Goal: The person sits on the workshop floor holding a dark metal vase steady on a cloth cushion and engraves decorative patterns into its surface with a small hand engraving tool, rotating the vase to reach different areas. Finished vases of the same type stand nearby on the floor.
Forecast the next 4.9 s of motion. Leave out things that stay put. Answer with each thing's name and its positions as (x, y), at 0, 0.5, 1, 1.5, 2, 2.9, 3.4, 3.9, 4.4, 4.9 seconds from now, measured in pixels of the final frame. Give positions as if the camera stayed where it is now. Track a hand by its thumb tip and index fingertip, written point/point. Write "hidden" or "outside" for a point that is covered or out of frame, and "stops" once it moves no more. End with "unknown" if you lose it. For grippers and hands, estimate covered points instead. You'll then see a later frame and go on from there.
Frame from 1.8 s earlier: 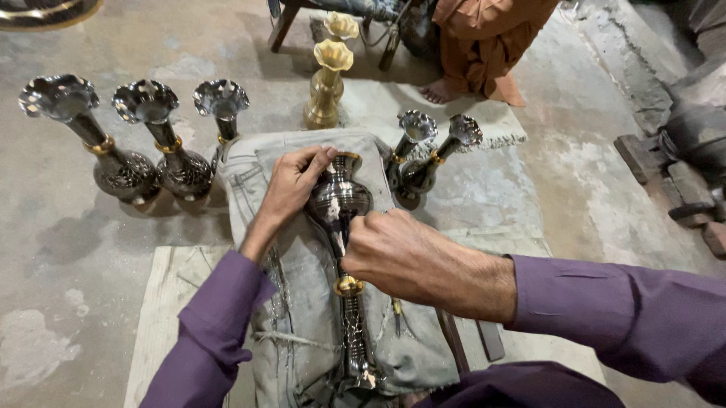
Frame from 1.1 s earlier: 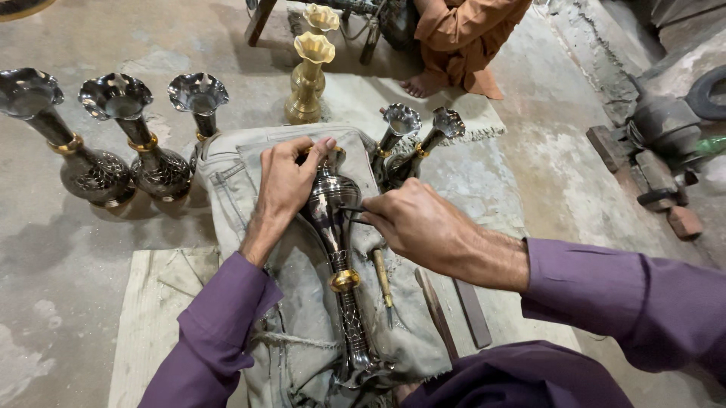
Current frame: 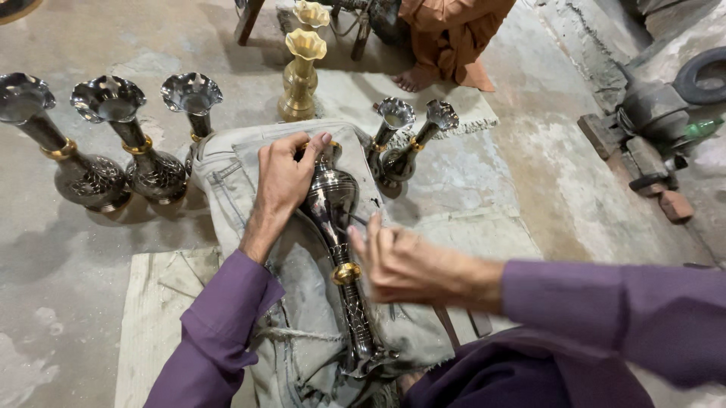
metal divider compass: (361, 224) (378, 207) (383, 216) (366, 232) (379, 245) (392, 216) (403, 219) (389, 229) (387, 230) (369, 222)
left hand: (328, 132)/(319, 143) (321, 134)/(309, 152) (318, 135)/(306, 153) (317, 134)/(304, 158) (318, 134)/(308, 151) (309, 141)/(307, 154) (314, 162)/(306, 134) (344, 230)/(314, 176) stops
right hand: (371, 241)/(357, 221) (375, 205)/(362, 197) (380, 230)/(371, 201) (362, 234)/(363, 244) (365, 219)/(358, 244) (385, 231)/(382, 203) (398, 237)/(395, 206) (386, 244)/(383, 213) (385, 245)/(381, 213) (381, 241)/(371, 208)

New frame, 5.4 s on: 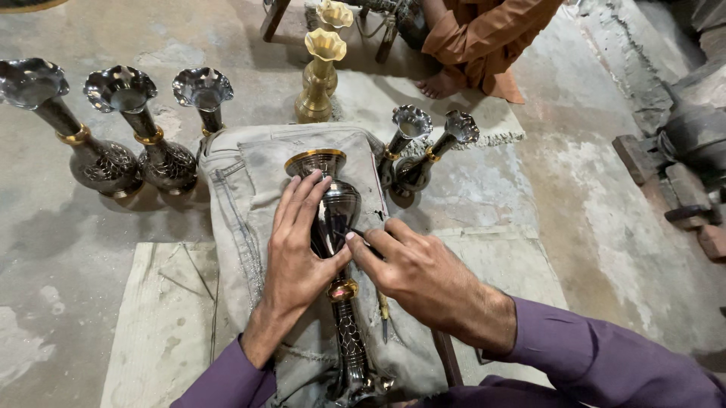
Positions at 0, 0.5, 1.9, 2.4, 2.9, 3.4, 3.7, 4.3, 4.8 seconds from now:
dark metal vase with gold bands: (339, 273) (339, 273) (343, 264) (344, 265) (343, 266) (343, 265) (342, 265) (349, 264) (345, 258)
metal divider compass: (363, 240) (363, 240) (383, 230) (368, 232) (355, 230) hidden hidden hidden hidden
left hand: (349, 243)/(325, 180) (348, 252)/(333, 186) (339, 147)/(330, 152) (338, 146)/(331, 152) (336, 146)/(328, 151) (337, 147)/(328, 152) (339, 145)/(331, 148) (345, 145)/(334, 151) (337, 141)/(332, 145)
right hand: (387, 268)/(358, 230) (391, 263)/(361, 227) (374, 246)/(377, 224) (356, 237)/(360, 230) (352, 240)/(360, 241) (348, 238)/(369, 249) (365, 242)/(372, 246) (378, 231)/(370, 228) (358, 248)/(352, 235)

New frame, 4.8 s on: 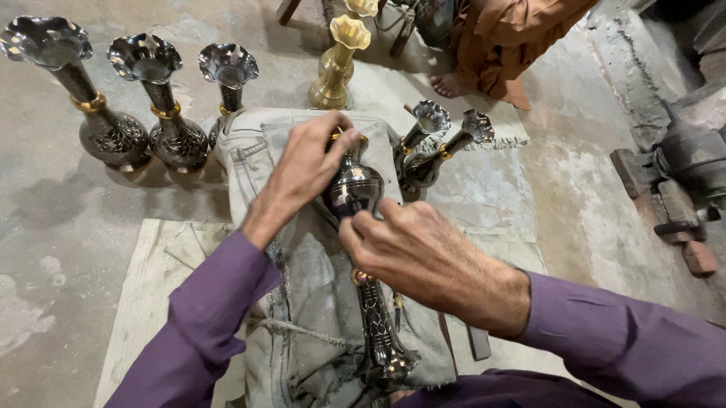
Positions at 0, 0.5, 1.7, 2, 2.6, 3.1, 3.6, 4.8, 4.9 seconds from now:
metal divider compass: hidden hidden hidden hidden hidden hidden hidden (397, 207) (382, 207)
left hand: (357, 130)/(350, 134) (342, 209)/(355, 186) (346, 212)/(352, 194) (342, 212)/(350, 192) (328, 226)/(331, 221) (327, 132)/(319, 113) (350, 138)/(343, 129) (352, 131)/(338, 137) (352, 131)/(338, 138)
right hand: (373, 238)/(368, 224) (373, 273)/(389, 254) (378, 187)/(345, 139) (374, 175)/(330, 127) (245, 201)/(212, 132) (375, 243)/(370, 233) (380, 243)/(387, 237) (394, 194)/(388, 207) (386, 208)/(383, 209)

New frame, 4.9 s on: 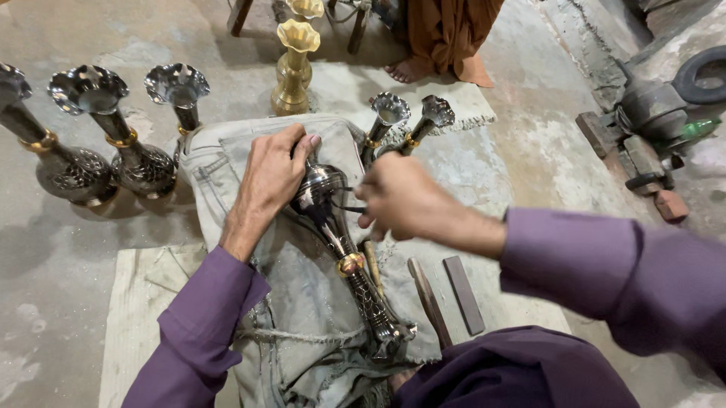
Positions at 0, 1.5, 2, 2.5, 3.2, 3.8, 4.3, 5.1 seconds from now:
dark metal vase with gold bands: (343, 246) (338, 249) (339, 249) (341, 250) (340, 250) (335, 259) (331, 262) (332, 249)
metal divider compass: (356, 203) (368, 207) (357, 222) (371, 230) (366, 213) (407, 332) (403, 316) (384, 213)
left hand: (315, 133)/(303, 141) (306, 138)/(296, 144) (307, 136)/(297, 141) (307, 137)/(300, 139) (307, 140)/(300, 143) (317, 149)/(310, 165) (304, 151)/(302, 145) (324, 229)/(316, 180)
right hand: (360, 203)/(358, 205) (369, 220)/(358, 195) (353, 220)/(358, 226) (360, 210)/(356, 234) (366, 228)/(359, 192) (417, 362)/(399, 318) (399, 367)/(385, 327) (380, 230)/(368, 197)

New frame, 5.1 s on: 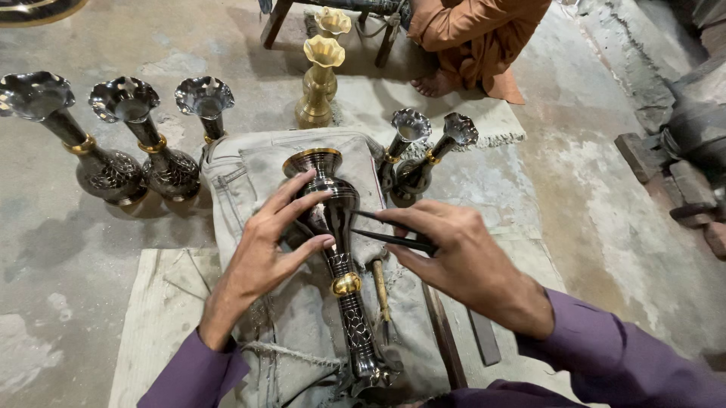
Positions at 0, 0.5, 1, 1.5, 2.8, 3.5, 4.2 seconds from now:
metal divider compass: (395, 232) (383, 226) (382, 227) (376, 222) (363, 228) (358, 223) hidden
left hand: (334, 243)/(330, 194) (334, 246)/(341, 199) (335, 248)/(343, 199) (334, 242)/(324, 176) (286, 211)/(292, 193) (344, 234)/(348, 212) (332, 235)/(339, 214)
right hand: (390, 249)/(379, 215) (383, 245)/(371, 207) (378, 247)/(367, 206) (376, 243)/(365, 203) (397, 243)/(364, 245) (378, 229)/(362, 211) (359, 212)/(328, 164)

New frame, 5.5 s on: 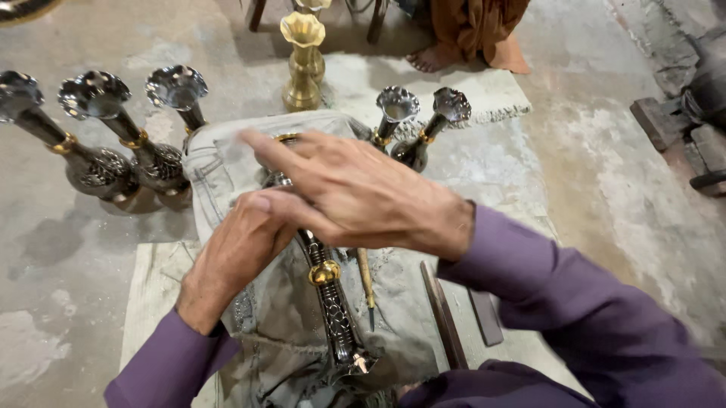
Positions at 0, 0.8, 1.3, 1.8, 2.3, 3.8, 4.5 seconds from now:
dark metal vase with gold bands: (316, 252) (333, 251) (341, 251) (335, 249) (332, 250) (310, 254) (295, 257)
metal divider compass: hidden hidden hidden (323, 204) (349, 193) hidden (395, 276)
left hand: (304, 217)/(313, 208) (304, 126)/(304, 135) (306, 127)/(300, 140) (303, 126)/(300, 139) (300, 125)/(292, 145) (288, 130)/(281, 127) (278, 143)/(262, 149)
right hand: (231, 200)/(219, 118) (368, 246)/(356, 222) (292, 240)/(303, 229) (350, 182)/(344, 195) (358, 201)/(328, 187) (320, 215)/(314, 196) (400, 291)/(387, 272)

